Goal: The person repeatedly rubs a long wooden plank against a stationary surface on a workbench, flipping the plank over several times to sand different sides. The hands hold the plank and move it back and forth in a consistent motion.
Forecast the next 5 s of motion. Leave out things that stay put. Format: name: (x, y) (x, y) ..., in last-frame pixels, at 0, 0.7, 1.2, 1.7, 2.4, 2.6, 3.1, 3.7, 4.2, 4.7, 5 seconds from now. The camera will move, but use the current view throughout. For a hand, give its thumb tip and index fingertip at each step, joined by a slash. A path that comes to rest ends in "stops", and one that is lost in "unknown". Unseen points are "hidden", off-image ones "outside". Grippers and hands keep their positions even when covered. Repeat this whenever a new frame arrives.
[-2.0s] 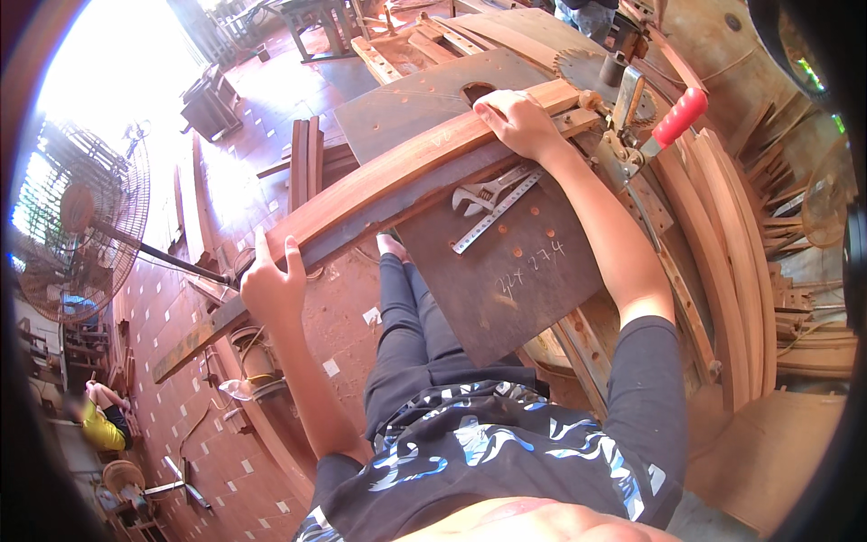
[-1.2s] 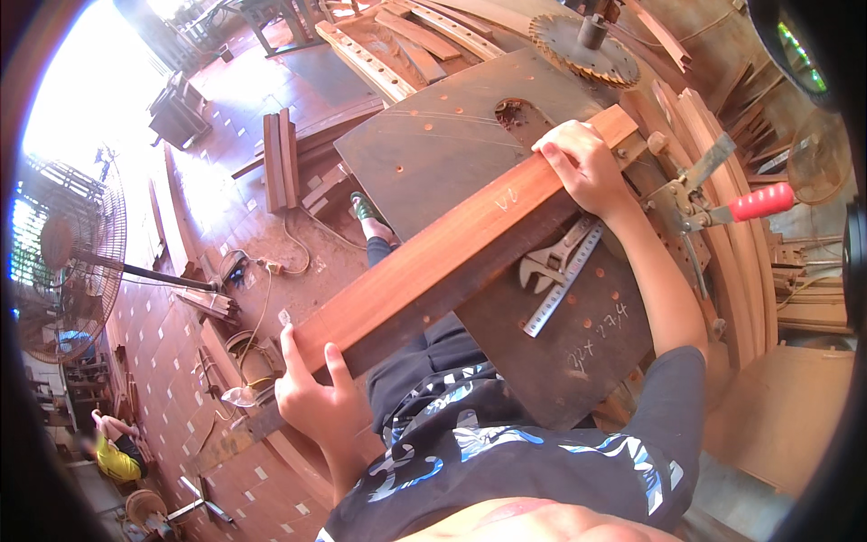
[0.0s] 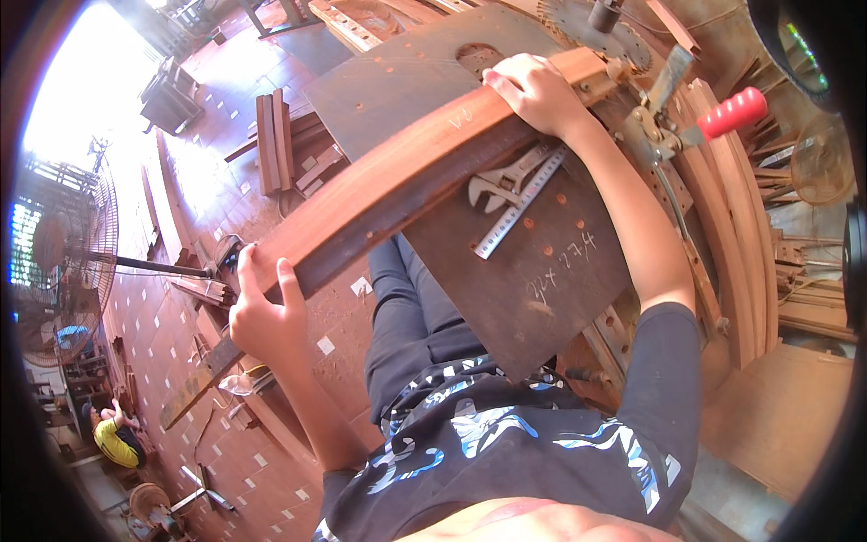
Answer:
long reddish wooden plank: (412, 153) (365, 108) (335, 91) (351, 68) (325, 112) (324, 142) (350, 180) (355, 166) (357, 152) stops
dark metal sliding saw table with fence and red-handled clamp: (490, 214) (420, 167) (403, 129) (427, 108) (423, 149) (401, 192) (423, 233) (426, 217) stops
left hand: (278, 263)/(249, 248) (246, 209)/(225, 207) (237, 172)/(220, 171) (247, 148)/(237, 157) (234, 209)/(224, 214) (227, 244)/(208, 238) (262, 288)/(226, 269) (304, 288)/(223, 255) (292, 278)/(226, 248) (284, 275)/(228, 250) (290, 270)/(225, 251)
right hand: (487, 79)/(494, 77) (421, 55)/(430, 52) (398, 34)/(408, 33) (411, 18)/(412, 11) (417, 38)/(421, 33) (407, 62)/(414, 56) (454, 87)/(455, 84) (457, 78)/(457, 79) (450, 71)/(452, 70) (460, 82)/(461, 74) (465, 114)/(454, 83)

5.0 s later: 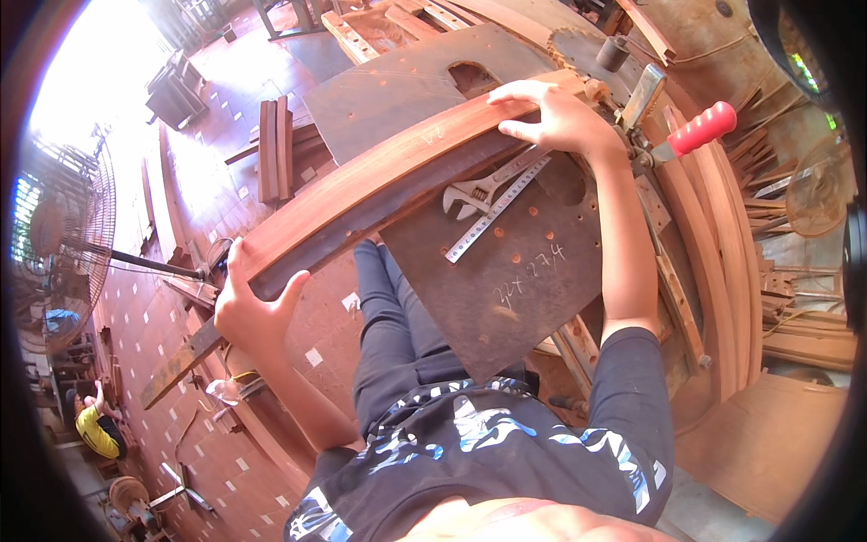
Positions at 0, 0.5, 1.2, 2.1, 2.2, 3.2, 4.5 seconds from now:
dark metal sliding saw table with fence and red-handled clamp: (463, 221) (463, 218) (455, 199) (448, 196) (451, 197) (464, 225) (468, 225)
left hand: (308, 269)/(239, 239) (305, 260)/(239, 234) (289, 243)/(228, 222) (297, 242)/(228, 221) (297, 244)/(229, 223) (313, 272)/(238, 246) (316, 284)/(249, 244)
right hand: (504, 131)/(494, 101) (492, 155)/(478, 99) (483, 139)/(477, 91) (465, 98)/(463, 86) (468, 98)/(464, 87) (481, 133)/(473, 100) (498, 175)/(473, 116)

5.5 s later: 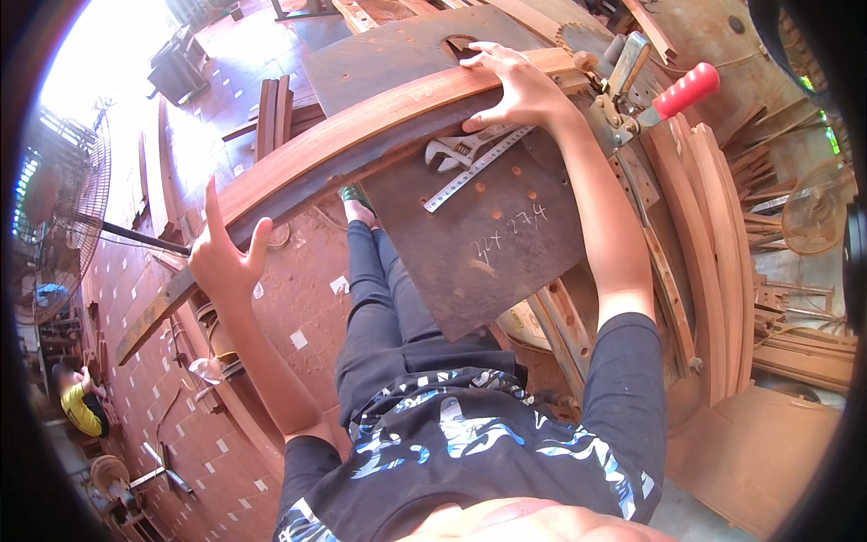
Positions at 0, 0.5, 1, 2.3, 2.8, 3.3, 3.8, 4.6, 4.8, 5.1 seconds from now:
long reddish wooden plank: (379, 114) (381, 108) (380, 99) (388, 108) (388, 119) (386, 134) (387, 128) (387, 121) (384, 117) (381, 111)
dark metal sliding saw table with fence and red-handled clamp: (447, 176) (444, 172) (438, 158) (443, 170) (447, 185) (444, 182) (445, 182) (447, 184) (449, 178) (444, 170)
left hand: (267, 215)/(212, 177) (244, 186)/(200, 182) (234, 180)/(204, 176) (242, 191)/(213, 186) (240, 209)/(216, 192) (257, 232)/(226, 205) (257, 226)/(227, 200) (245, 212)/(227, 190) (242, 207)/(224, 188) (239, 195)/(220, 178)
right hand: (471, 123)/(467, 61) (468, 120)/(461, 57) (459, 114)/(469, 44) (463, 127)/(462, 62) (470, 138)/(461, 70) (478, 156)/(465, 72) (479, 152)/(461, 74) (474, 138)/(459, 69) (470, 134)/(458, 65) (458, 127)/(457, 55)

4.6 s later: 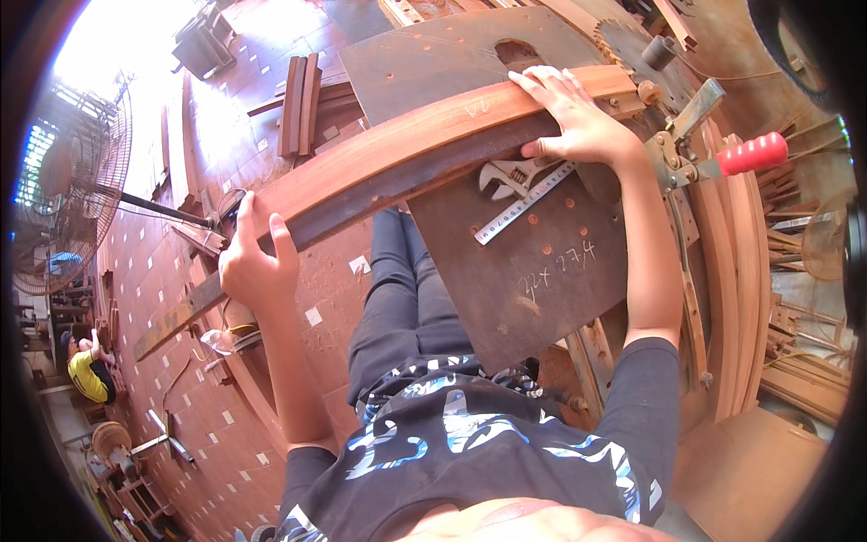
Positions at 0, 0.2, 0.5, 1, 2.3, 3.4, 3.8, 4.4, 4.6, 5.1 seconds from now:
long reddish wooden plank: (433, 127) (430, 122) (427, 115) (429, 104) (406, 134) (407, 163) (382, 155) (414, 34) (394, 28) (355, 19)
dark metal sliding saw table with fence and red-handled clamp: (494, 203) (496, 196) (490, 185) (487, 170) (498, 205) (500, 253) (481, 235) (435, 106) (416, 83) (397, 64)
left hand: (271, 217)/(251, 192) (267, 211)/(247, 188) (264, 198)/(243, 177) (255, 190)/(239, 168) (242, 234)/(217, 213) (240, 265)/(213, 234) (236, 243)/(212, 216) (220, 129)/(207, 130) (212, 117)/(201, 115) (213, 93)/(208, 88)
right hand: (524, 152)/(513, 73) (520, 146)/(512, 68) (508, 139)/(512, 58) (501, 131)/(512, 45) (474, 166)/(514, 62) (522, 178)/(532, 91) (521, 159)/(520, 75) (458, 24)/(464, 11) (434, 5)/outside outside

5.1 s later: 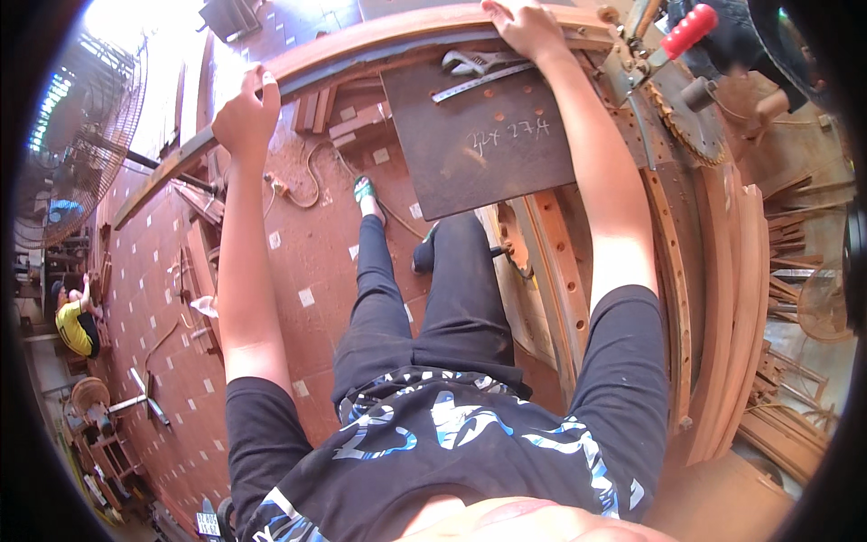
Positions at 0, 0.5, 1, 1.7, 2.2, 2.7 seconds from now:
long reddish wooden plank: (427, 23) (434, 47) (456, 124) (498, 230) (504, 235) (501, 202)
dark metal sliding saw table with fence and red-handled clamp: (463, 79) (475, 111) (507, 209) (546, 319) (549, 325) (546, 289)
left hand: (266, 76)/(257, 67) (268, 107)/(257, 92) (277, 196)/(256, 171) (318, 310)/(278, 271) (330, 326)/(295, 278) (312, 375)/(307, 364)
right hand: (483, 3)/(495, 1) (501, 23)/(508, 20) (541, 99)/(550, 83) (591, 193)/(596, 165) (608, 181)/(607, 171) (606, 173)/(604, 164)

